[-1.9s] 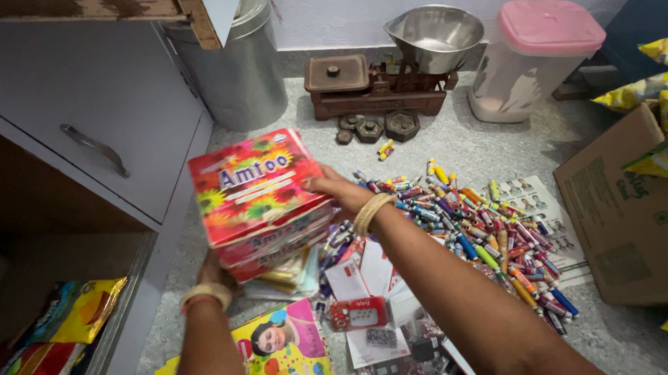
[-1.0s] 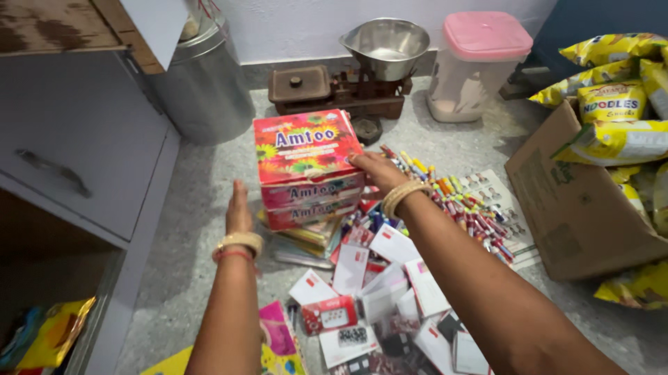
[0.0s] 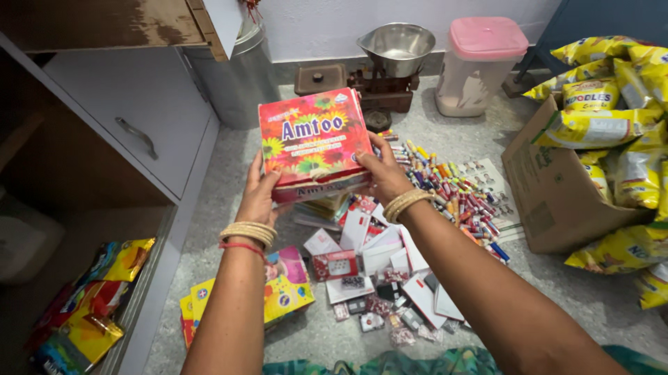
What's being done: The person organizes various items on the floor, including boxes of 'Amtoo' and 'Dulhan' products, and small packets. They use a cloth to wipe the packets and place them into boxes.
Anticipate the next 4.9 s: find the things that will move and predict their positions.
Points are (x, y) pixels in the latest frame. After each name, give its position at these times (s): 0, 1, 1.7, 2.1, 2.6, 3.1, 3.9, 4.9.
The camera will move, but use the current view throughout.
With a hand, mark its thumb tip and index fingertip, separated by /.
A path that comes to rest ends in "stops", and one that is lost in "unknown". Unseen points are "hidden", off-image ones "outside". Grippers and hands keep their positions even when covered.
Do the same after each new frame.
red Amtoo box with cardboard dividers: (315, 144) (390, 206) (404, 217) (408, 213) (426, 245) (417, 250) (418, 240) (407, 238)
left hand: (276, 169)/(263, 149) (343, 213)/(325, 188) (354, 223)/(344, 194) (362, 232)/(340, 195) (385, 253)/(372, 211) (380, 255)/(368, 222) (366, 244)/(372, 212) (356, 242)/(358, 217)
right hand: (359, 155)/(365, 134) (449, 196)/(438, 191) (465, 194)/(455, 207) (483, 184)/(440, 198) (474, 205)/(467, 187) (463, 215)/(460, 197) (478, 200)/(473, 182) (468, 231)/(455, 222)

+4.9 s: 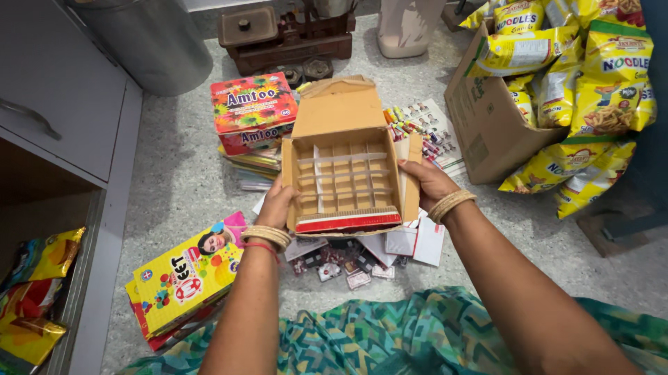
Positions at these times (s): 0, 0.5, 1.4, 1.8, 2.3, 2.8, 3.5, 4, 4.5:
red Amtoo box with cardboard dividers: (345, 179) (354, 192) (347, 182) (356, 181) (366, 176) (397, 163) (361, 183) (343, 200) (326, 217)
pile of red and white card packets: (360, 253) (360, 253) (357, 240) (355, 232) (370, 229) (388, 231) (395, 241) (441, 204) (438, 213)
left hand: (296, 191)/(297, 166) (309, 190)/(299, 160) (282, 200)/(251, 202) (307, 201)/(280, 197) (316, 200)/(288, 194) (343, 191)/(330, 173) (329, 244)/(298, 234) (385, 227)/(367, 217) (382, 268)/(367, 257)
right hand: (399, 161)/(389, 155) (403, 178)/(395, 161) (389, 170)/(384, 154) (399, 168)/(396, 144) (408, 162)/(402, 146) (439, 145)/(432, 128) (406, 162)/(397, 144) (383, 180)/(374, 162) (369, 208)/(366, 189)

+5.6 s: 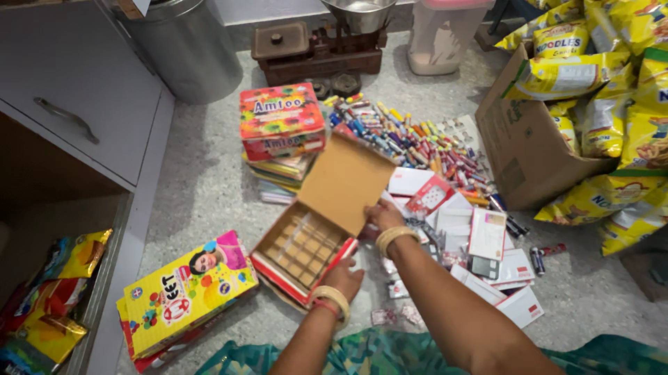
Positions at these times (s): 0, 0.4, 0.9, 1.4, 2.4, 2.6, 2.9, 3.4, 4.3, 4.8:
red Amtoo box with cardboard dividers: (305, 250) (292, 245) (285, 253) (309, 237) (298, 224) (299, 223) (296, 222) (304, 238) stops
yellow Meet box lid: (188, 292) (188, 292) (188, 292) (188, 292) (188, 292) (188, 292) (188, 292) (180, 278) (293, 217) (298, 208)
white shallow box tray: hidden hidden hidden hidden hidden hidden hidden (184, 295) (295, 229) (299, 220)
left hand: (363, 270)/(354, 260) (352, 267)/(347, 260) (335, 300)/(314, 280) (370, 294)/(358, 311) (290, 254)/(281, 268) (297, 251)/(291, 271) (253, 228)/(263, 237) (148, 289)/(111, 310) (250, 219)/(245, 214) (258, 207)/(243, 207)
right hand: (365, 208)/(365, 198) (354, 237)/(348, 219) (319, 271)/(314, 246) (350, 251)/(338, 231) (333, 265)/(332, 238) (337, 261)/(337, 236) (322, 243)/(324, 226) (238, 270)/(239, 249) (346, 209)/(348, 206) (348, 210)/(353, 211)

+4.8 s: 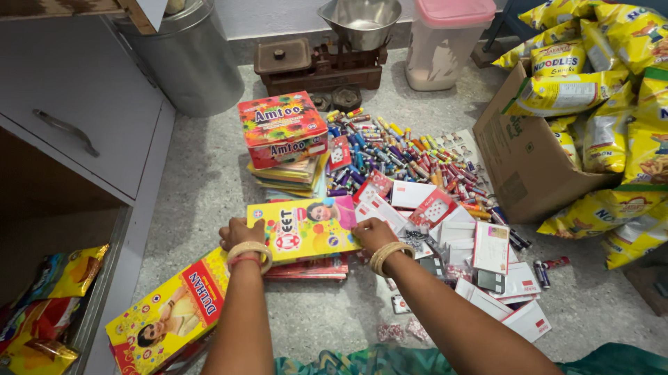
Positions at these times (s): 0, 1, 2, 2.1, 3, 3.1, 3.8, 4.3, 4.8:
yellow Meet box lid: (303, 227) (350, 196) (286, 128) (284, 128) (279, 131) (280, 132) (294, 135) stops
grey striped cloth: hidden hidden hidden hidden hidden (581, 212) (517, 214) (486, 252) (498, 222)
left hand: (261, 225)/(245, 225) (294, 207)/(288, 196) (245, 151)/(227, 147) (245, 152)/(225, 150) (235, 145)/(210, 156) (236, 151)/(213, 161) (369, 166)/(347, 156) (454, 249)/(430, 227) (485, 253)/(469, 216)
right hand: (352, 228)/(358, 230) (404, 213)/(403, 196) (331, 146)/(329, 128) (331, 146)/(329, 124) (318, 156)/(335, 126) (318, 156)/(335, 128) (458, 187)/(459, 182) (486, 259)/(496, 249) (505, 130)/(504, 139)

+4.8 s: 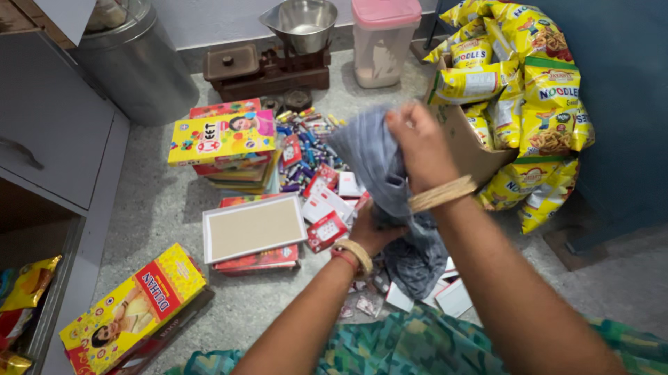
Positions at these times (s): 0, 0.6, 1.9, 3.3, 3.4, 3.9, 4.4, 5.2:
grey striped cloth: (390, 198) (389, 224) (370, 248) (376, 242) stops
small red and white packet: hidden hidden hidden (360, 220) (370, 222) (336, 215) (336, 216) (347, 232)
left hand: (404, 230)/(392, 199) (347, 187)/(352, 176) (346, 235)/(336, 222) (362, 228)/(362, 231) (370, 230)/(371, 231) (332, 215)/(328, 207) (344, 212)/(344, 208) (361, 237)/(359, 236)
right hand: (390, 118)/(393, 126) (444, 140)/(447, 138) (401, 206)/(393, 197) (375, 220)/(369, 211) (386, 218)/(379, 214) (349, 227)/(341, 217) (350, 232)/(344, 216) (365, 224)/(364, 222)

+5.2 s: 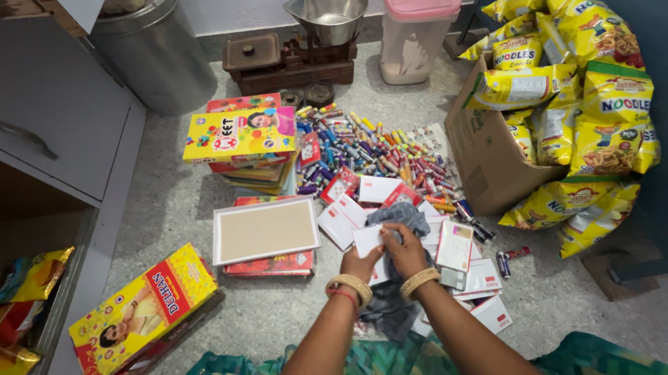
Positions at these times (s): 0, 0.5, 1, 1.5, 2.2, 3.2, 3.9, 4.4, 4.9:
red Amtoo box with cardboard dividers: (270, 265) (270, 265) (270, 265) (270, 265) (270, 265) (270, 265) (260, 237) (251, 233) (251, 233)
white shallow box tray: (265, 230) (265, 230) (265, 230) (265, 230) (265, 231) (244, 138) (233, 139) stops
yellow Dulhan box: (144, 308) (144, 308) (144, 308) (144, 308) (144, 308) (144, 308) (144, 308) (150, 304) (166, 294)
small red and white packet: (368, 241) (365, 241) (374, 216) (367, 228) (228, 229) (202, 127) (110, 254) (106, 324) (109, 309)
left hand: (383, 247)/(380, 246) (356, 233)/(358, 240) (378, 226)/(365, 213) (367, 224)/(370, 225) (229, 224)/(215, 228) (199, 118)/(201, 126) (105, 248)/(97, 259) (102, 318)/(94, 332) (101, 301)/(107, 312)
right hand: (388, 234)/(386, 231) (367, 241)/(366, 232) (387, 220)/(366, 223) (381, 224)/(373, 223) (315, 235)/(322, 233) (300, 153)/(301, 141) (271, 248)/(270, 240) (214, 288)/(221, 280) (237, 284)/(238, 282)

